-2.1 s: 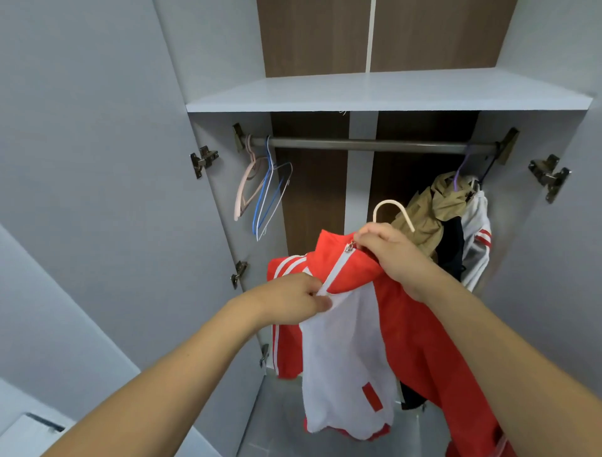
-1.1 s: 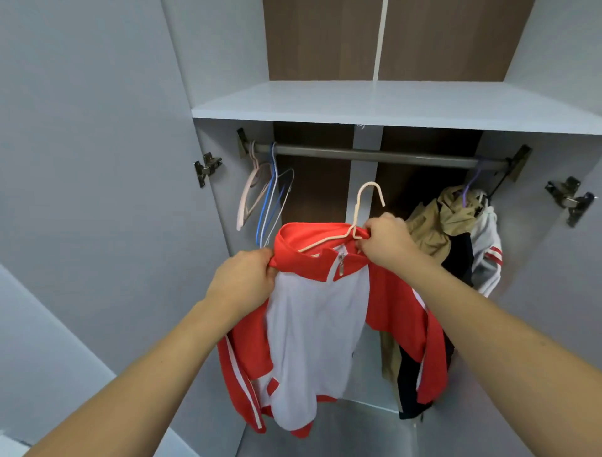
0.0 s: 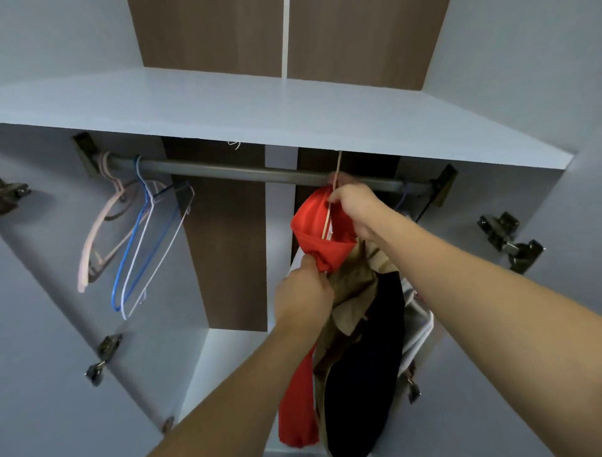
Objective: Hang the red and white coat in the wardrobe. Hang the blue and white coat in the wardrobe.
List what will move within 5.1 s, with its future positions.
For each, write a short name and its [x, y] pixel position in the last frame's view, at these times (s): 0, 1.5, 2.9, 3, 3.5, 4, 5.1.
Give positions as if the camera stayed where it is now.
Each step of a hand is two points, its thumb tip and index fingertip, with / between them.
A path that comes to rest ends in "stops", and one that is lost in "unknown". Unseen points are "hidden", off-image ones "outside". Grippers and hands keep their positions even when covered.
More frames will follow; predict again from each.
red and white coat: [315, 259] [348, 270] stops
cream hanger: [332, 200] [367, 219] stops
left hand: [316, 268]/[316, 267] [400, 456]/[404, 402] unknown
right hand: [327, 202]/[324, 181] outside unknown

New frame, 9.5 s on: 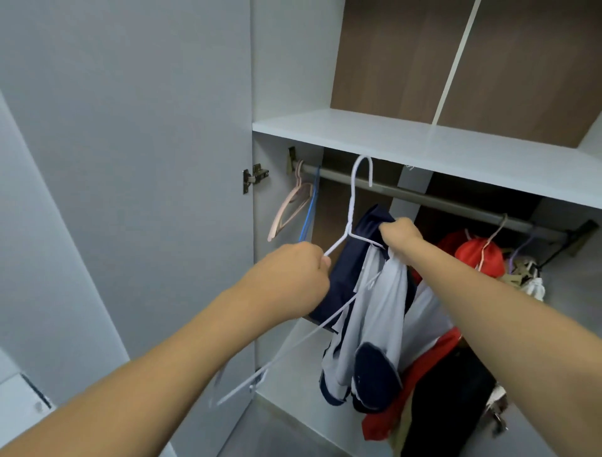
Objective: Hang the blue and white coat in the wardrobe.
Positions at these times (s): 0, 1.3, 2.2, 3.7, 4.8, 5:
navy blue and white coat: [367, 311] [404, 306] [336, 291] [358, 273] [390, 287] [388, 298]
white wire hanger: [346, 259] [377, 183] [354, 210] [408, 136] [475, 144] [448, 162]
left hand: [317, 260]/[308, 281] [350, 297]/[344, 284] [305, 154]/[314, 162] [356, 119]/[361, 126] [285, 252]/[291, 254] [313, 212]/[308, 217]
right hand: [385, 228]/[383, 234] [395, 144]/[399, 173] [366, 186]/[371, 195] [368, 168]/[393, 158] [447, 179]/[451, 141] [430, 212]/[414, 210]

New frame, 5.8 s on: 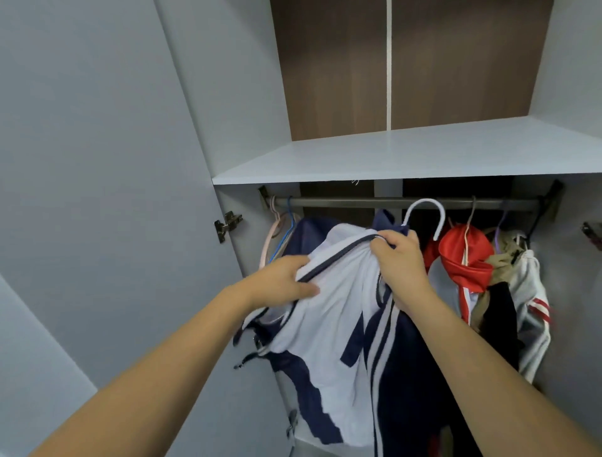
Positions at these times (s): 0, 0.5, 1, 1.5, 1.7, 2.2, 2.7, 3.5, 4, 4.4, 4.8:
navy blue and white coat: [362, 330] [365, 355] [372, 346] [367, 349] [365, 355] [358, 370] [358, 365] [369, 376] [363, 369] [377, 387] [383, 382]
white wire hanger: [405, 221] [413, 256] [378, 254] [392, 258] [393, 260] [384, 287] [376, 278] [404, 290] [413, 302] [442, 318] [411, 304]
left hand: [316, 287]/[313, 283] [282, 270]/[290, 266] [320, 252]/[333, 243] [301, 270]/[303, 267] [301, 277]/[317, 267] [320, 273]/[320, 280] [316, 279]/[318, 274] [320, 278]/[325, 290] [370, 267]/[362, 287] [347, 286]/[355, 292] [378, 289]/[376, 291]
right hand: [376, 237]/[366, 239] [368, 280]/[378, 267] [342, 297]/[351, 262] [375, 274]/[375, 296] [379, 276]/[378, 297] [344, 302]/[350, 282] [349, 293]/[349, 307] [374, 297]/[374, 319] [382, 308]/[376, 318] [399, 318]/[396, 310] [372, 323]/[373, 295]

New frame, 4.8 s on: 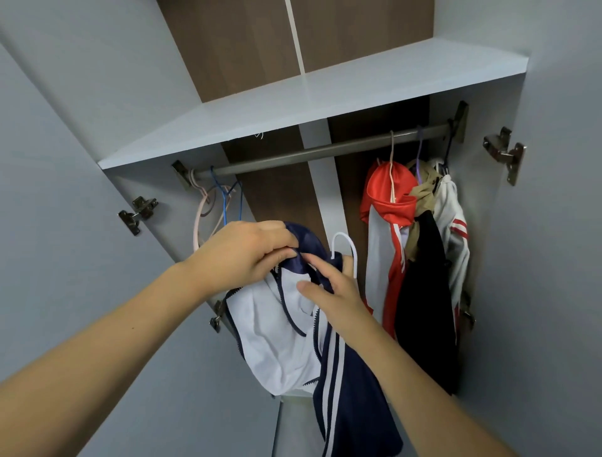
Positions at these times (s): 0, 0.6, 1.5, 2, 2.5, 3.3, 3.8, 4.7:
navy blue and white coat: [315, 339] [317, 345] [317, 383] [320, 378] [330, 390] [329, 390] [328, 381] [330, 378]
white wire hanger: [334, 254] [328, 254] [320, 271] [320, 274] [312, 280] [314, 282] [321, 277] [320, 276]
left hand: [295, 247]/[296, 250] [268, 271]/[267, 268] [273, 291]/[267, 284] [268, 286]/[265, 290] [275, 292]/[275, 293] [286, 303]/[283, 303] [286, 306]/[287, 308] [285, 307]/[285, 309]
right hand: [298, 283]/[295, 255] [306, 277]/[306, 290] [291, 287]/[305, 309] [294, 294]/[295, 309] [298, 307]/[304, 322] [302, 310]/[300, 322] [299, 302]/[293, 314] [299, 298]/[294, 305]

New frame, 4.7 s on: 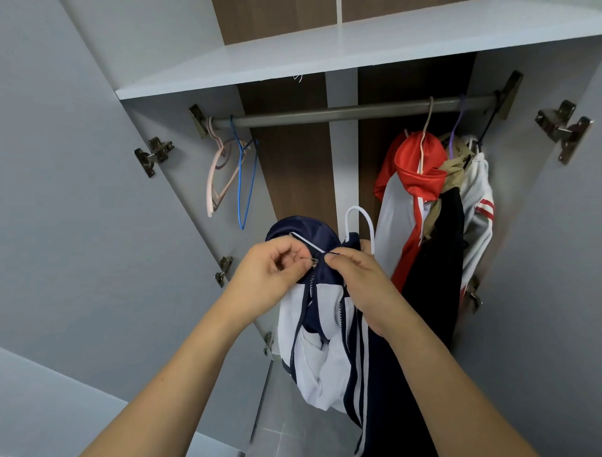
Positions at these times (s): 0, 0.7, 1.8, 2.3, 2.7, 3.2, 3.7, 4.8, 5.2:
navy blue and white coat: [348, 335] [341, 326] [337, 332] [346, 331] [341, 328] [344, 328] [346, 322] [356, 310] [360, 304]
white wire hanger: [347, 236] [331, 218] [341, 224] [341, 226] [346, 227] [340, 226] [356, 211] [364, 178] [377, 184]
left hand: [309, 262]/[309, 264] [293, 249]/[298, 251] [296, 259]/[293, 266] [302, 259]/[308, 253] [300, 263]/[309, 258] [296, 264]/[302, 256] [299, 263]/[295, 270] [311, 283]/[313, 277] [302, 238]/[302, 249]
right hand: [324, 254]/[315, 262] [300, 244]/[299, 257] [312, 247]/[307, 260] [319, 258]/[315, 271] [317, 257]/[315, 269] [315, 254]/[311, 263] [327, 238]/[322, 245] [333, 200]/[328, 207] [336, 198]/[332, 214]

